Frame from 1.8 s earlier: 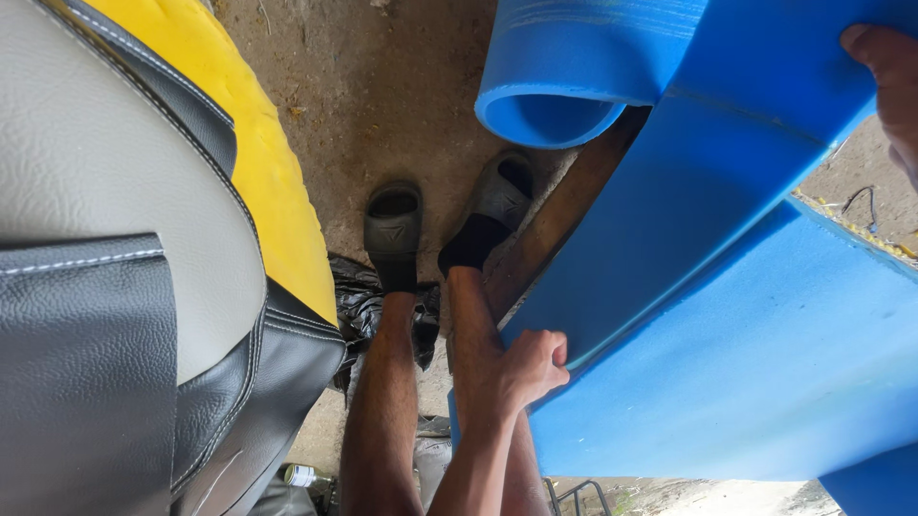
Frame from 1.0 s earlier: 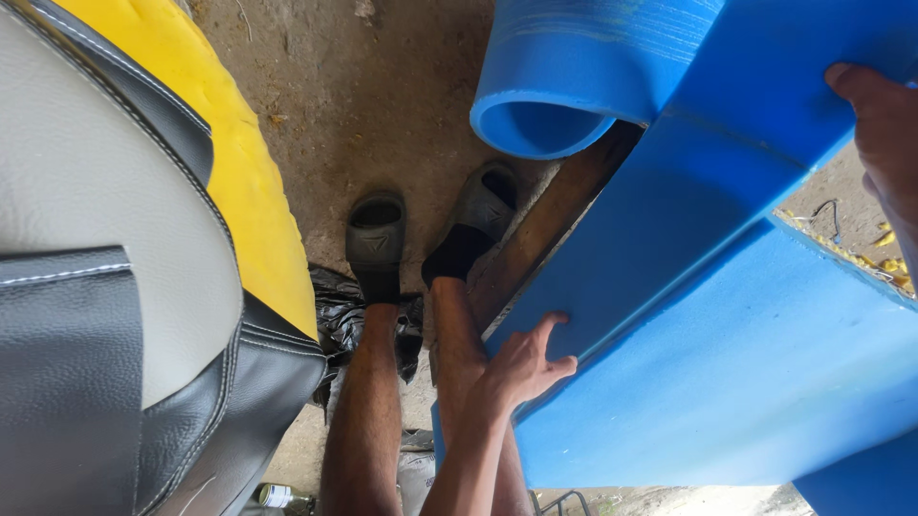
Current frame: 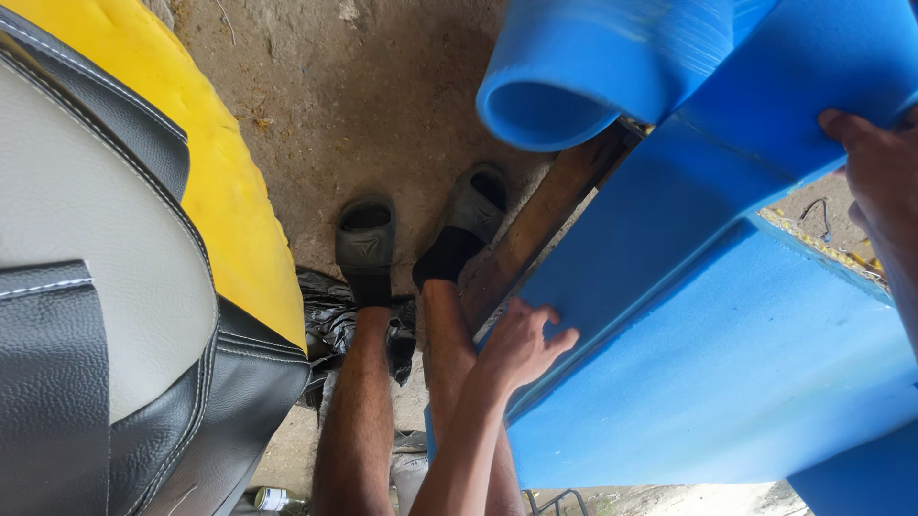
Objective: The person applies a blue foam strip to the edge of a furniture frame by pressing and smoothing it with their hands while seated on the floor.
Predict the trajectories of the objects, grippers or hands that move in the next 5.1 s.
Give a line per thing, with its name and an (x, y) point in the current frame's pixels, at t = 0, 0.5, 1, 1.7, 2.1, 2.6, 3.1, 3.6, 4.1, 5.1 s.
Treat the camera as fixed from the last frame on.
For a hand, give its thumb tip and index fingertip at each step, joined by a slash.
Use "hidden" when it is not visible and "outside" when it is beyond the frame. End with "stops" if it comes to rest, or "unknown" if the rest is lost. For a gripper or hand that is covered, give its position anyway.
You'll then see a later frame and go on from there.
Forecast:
long blue foam strip: (717, 165) (692, 173) (678, 176) (748, 163) (826, 120) (853, 108) outside outside outside outside
left hand: (577, 341)/(554, 315) (535, 317)/(522, 299) (526, 300)/(501, 293) (653, 217)/(612, 195) (720, 130)/(681, 100) (780, 74)/(757, 61) outside outside/(865, 50) outside/(868, 120) (780, 208)/(769, 188)
right hand: (826, 116)/(835, 102) (794, 182)/(785, 197) (776, 189)/(761, 195) (800, 189)/(812, 185) (797, 205)/(833, 211) (873, 194)/outside (862, 206)/outside (875, 198)/(914, 174) (903, 188)/(916, 185) outside

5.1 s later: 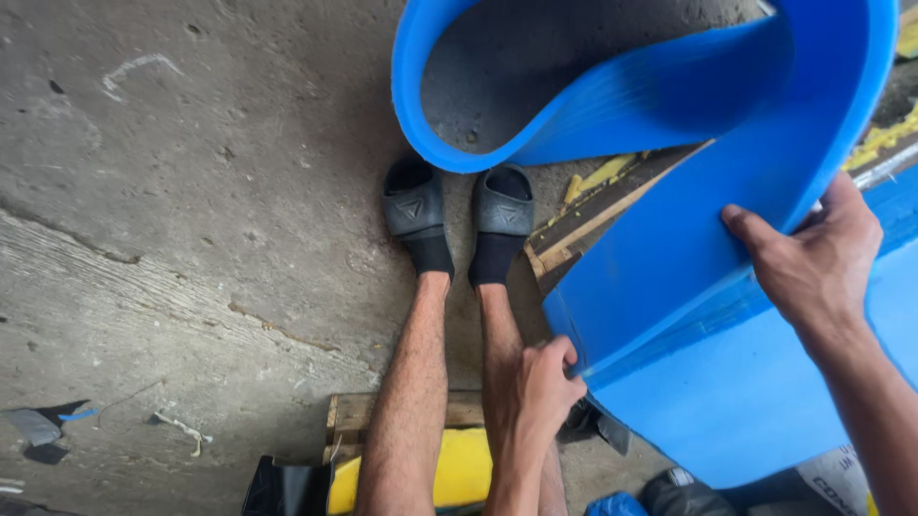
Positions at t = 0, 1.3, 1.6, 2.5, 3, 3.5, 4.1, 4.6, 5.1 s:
long blue foam strip: (760, 165) (754, 182) (758, 174) (770, 189) (800, 145) (802, 145) (761, 75) (897, 51) (885, 50)
left hand: (576, 380)/(568, 360) (564, 374)/(571, 367) (632, 345)/(641, 319) (631, 346)/(647, 324) (719, 318)/(719, 284) (743, 286)/(782, 242) (752, 290)/(810, 233) (748, 291)/(823, 225) (753, 293)/(846, 228)
right hand: (735, 206)/(768, 176) (765, 238)/(812, 241) (761, 239)/(804, 232) (773, 239)/(821, 251) (794, 234)/(863, 186) (825, 228)/(868, 229) (791, 145)/(848, 67) outside outside

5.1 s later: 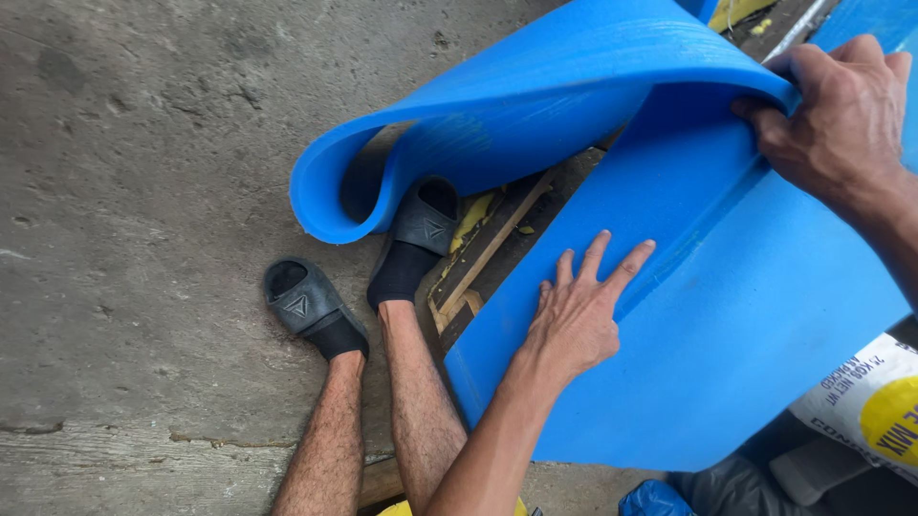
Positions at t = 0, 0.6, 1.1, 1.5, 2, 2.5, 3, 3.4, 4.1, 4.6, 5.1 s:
long blue foam strip: (631, 79) (607, 78) (626, 62) outside outside outside outside outside outside outside outside
left hand: (597, 326)/(651, 247) (711, 221)/(711, 168) (716, 144)/(706, 106) (702, 45)/(708, 13) outside outside outside outside outside outside outside
right hand: (761, 120)/(783, 100) (762, 113)/(792, 89) (758, 89)/outside (752, 90)/outside (747, 96)/(895, 51) (762, 85)/(897, 45) (762, 81)/(881, 51) (756, 92)/(862, 71) (747, 105)/(853, 77) (745, 98)/(854, 76) (725, 113)/(831, 94)

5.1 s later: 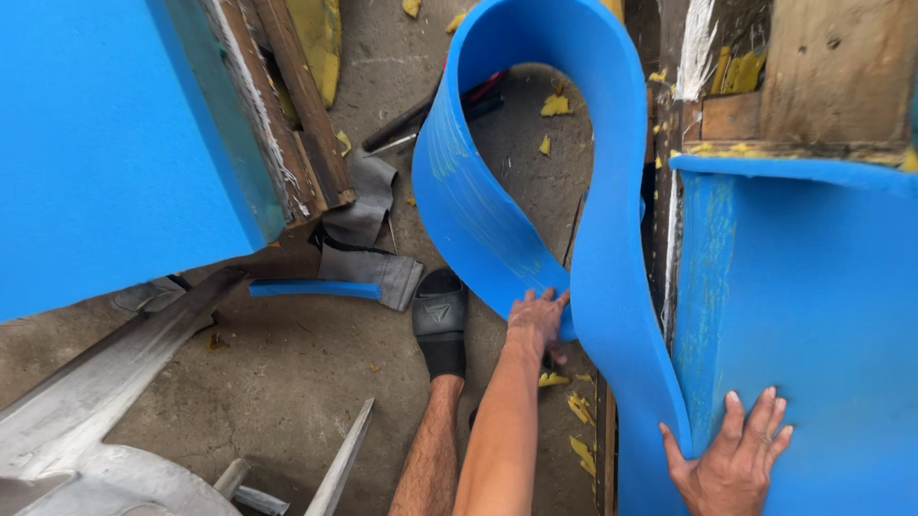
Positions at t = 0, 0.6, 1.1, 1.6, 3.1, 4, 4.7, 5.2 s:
long blue foam strip: (610, 208) (638, 172) (640, 230) (633, 244) (635, 243) (642, 245) (641, 236) (640, 230)
left hand: (555, 334)/(565, 290) (480, 16)/outside (631, 292)/(591, 282) (591, 298)/(603, 275) (641, 274)/(640, 270) (637, 273)/(636, 269) (642, 272)/(636, 267) (646, 264)/(636, 256)
right hand: (665, 427)/(736, 391) (663, 429)/(735, 394) (658, 427)/(736, 391) (677, 372)/(708, 335) (686, 305)/(700, 282) (680, 300)/(699, 267) stops

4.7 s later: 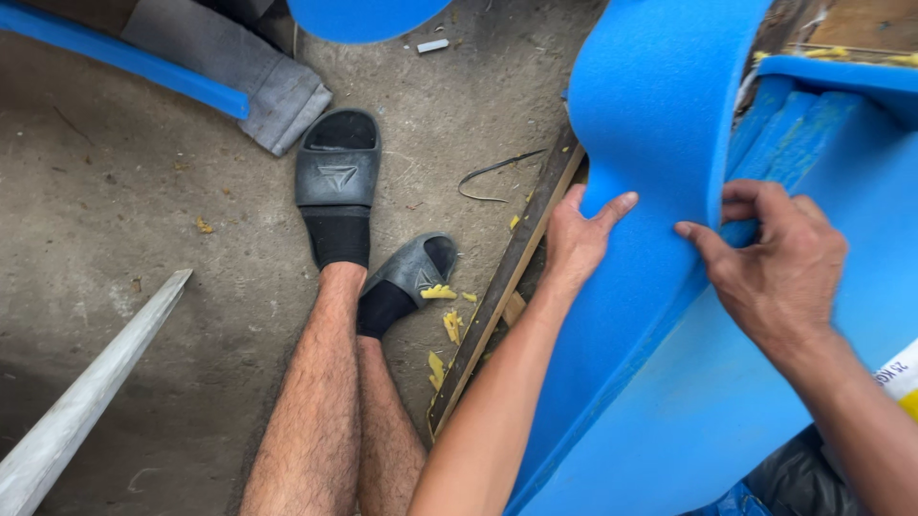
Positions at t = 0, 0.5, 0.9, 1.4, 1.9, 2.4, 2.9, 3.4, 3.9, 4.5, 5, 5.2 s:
long blue foam strip: (660, 151) (669, 142) (674, 155) (657, 166) (662, 136) (703, 30) (746, 7) (760, 8) (724, 8) (741, 10) (767, 11) (760, 13)
left hand: (635, 195)/(616, 189) (644, 187)/(622, 176) (646, 185)/(624, 175) (627, 203)/(603, 196) (632, 220)/(601, 206) (717, 144)/(770, 105) (745, 109)/(777, 85) (757, 106)/(781, 86) (721, 114)/(754, 82) (748, 99)/(778, 80) (767, 108)/(832, 66) (775, 106)/(840, 65)
right hand: (687, 233)/(728, 208) (692, 232)/(740, 202) (693, 229)/(741, 199) (693, 226)/(738, 195) (695, 233)/(740, 199) (699, 230)/(828, 192) (696, 235)/(829, 176) (688, 239)/(822, 184) (675, 242)/(745, 198) (690, 245)/(720, 253) stops

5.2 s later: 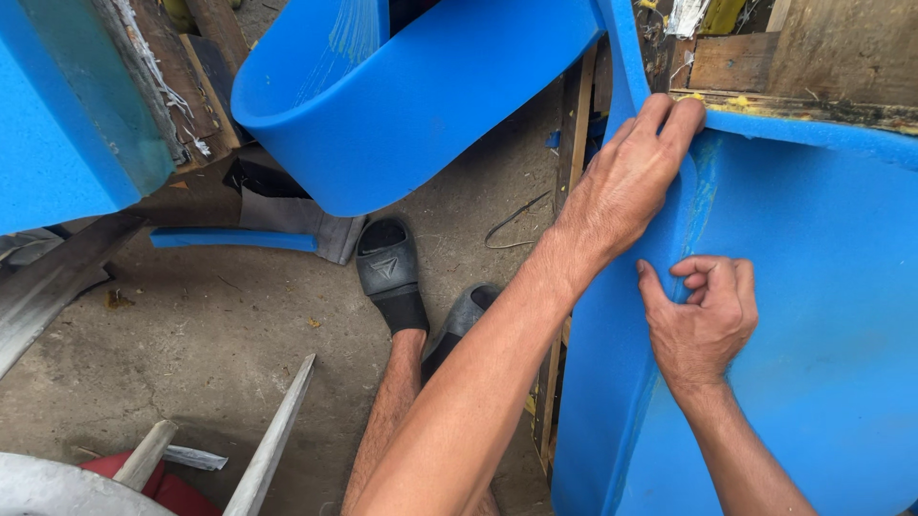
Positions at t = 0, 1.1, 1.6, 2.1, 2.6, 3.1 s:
long blue foam strip: (627, 86) (635, 80) (606, 78) (644, 148) (646, 146) (649, 93)
left hand: (663, 154)/(695, 114) (730, 87)/(770, 48) (655, 104)/(675, 41) (559, 315)/(550, 304) (634, 353)/(598, 328) (626, 334)/(586, 309)
right hand: (644, 268)/(681, 272) (622, 179)/(628, 165) (587, 247)/(580, 229) (577, 260)/(603, 223) (564, 276)/(566, 203) (559, 245)/(560, 169)

